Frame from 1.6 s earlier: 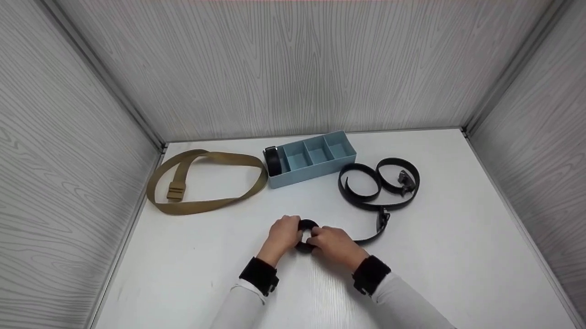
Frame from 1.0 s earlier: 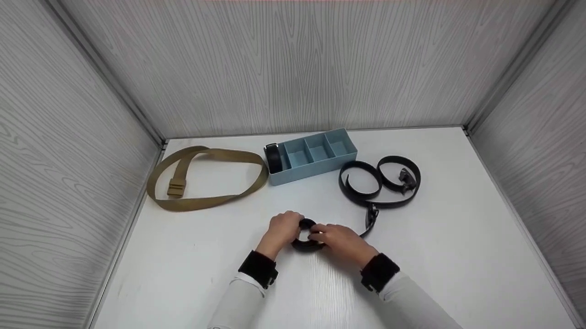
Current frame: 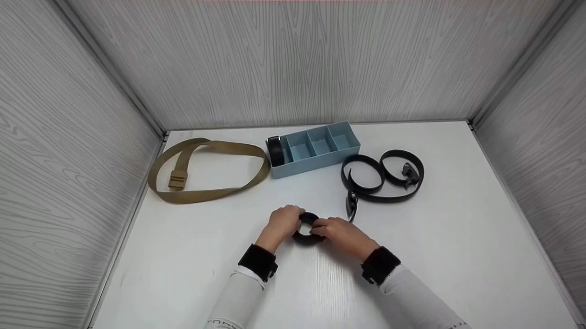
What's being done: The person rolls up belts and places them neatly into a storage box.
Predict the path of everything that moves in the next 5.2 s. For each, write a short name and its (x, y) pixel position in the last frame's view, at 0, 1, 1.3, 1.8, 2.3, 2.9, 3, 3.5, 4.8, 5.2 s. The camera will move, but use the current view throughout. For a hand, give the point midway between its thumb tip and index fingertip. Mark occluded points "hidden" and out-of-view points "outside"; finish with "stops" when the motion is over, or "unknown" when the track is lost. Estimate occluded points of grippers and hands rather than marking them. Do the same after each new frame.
black leather belt: (309, 229) (310, 228) (310, 230) (311, 227) (310, 231) (310, 227) (310, 227) (310, 228) (332, 217) (332, 216)
left hand: (297, 216) (297, 217) (302, 217) (296, 215) (301, 216) (296, 216) (297, 216) (298, 215) (320, 212) (322, 212)
right hand: (313, 231) (311, 232) (312, 236) (313, 232) (313, 227) (313, 227) (313, 228) (315, 229) (327, 215) (325, 210)

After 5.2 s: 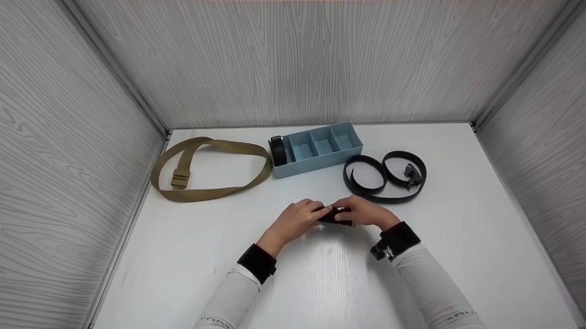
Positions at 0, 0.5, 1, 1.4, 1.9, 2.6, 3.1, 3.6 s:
black leather belt: (334, 216) (334, 220) (333, 220) (328, 221) (314, 200) (299, 153) (299, 142) hidden
left hand: (324, 212) (325, 217) (325, 216) (322, 213) (308, 193) (291, 144) (291, 133) unknown
right hand: (327, 210) (327, 214) (326, 212) (328, 205) (334, 191) (353, 217) (353, 220) unknown

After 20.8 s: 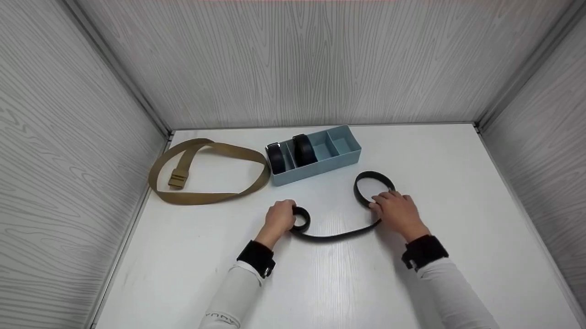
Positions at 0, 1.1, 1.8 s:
black belt with gray metal buckle: (348, 234) (345, 247) hidden

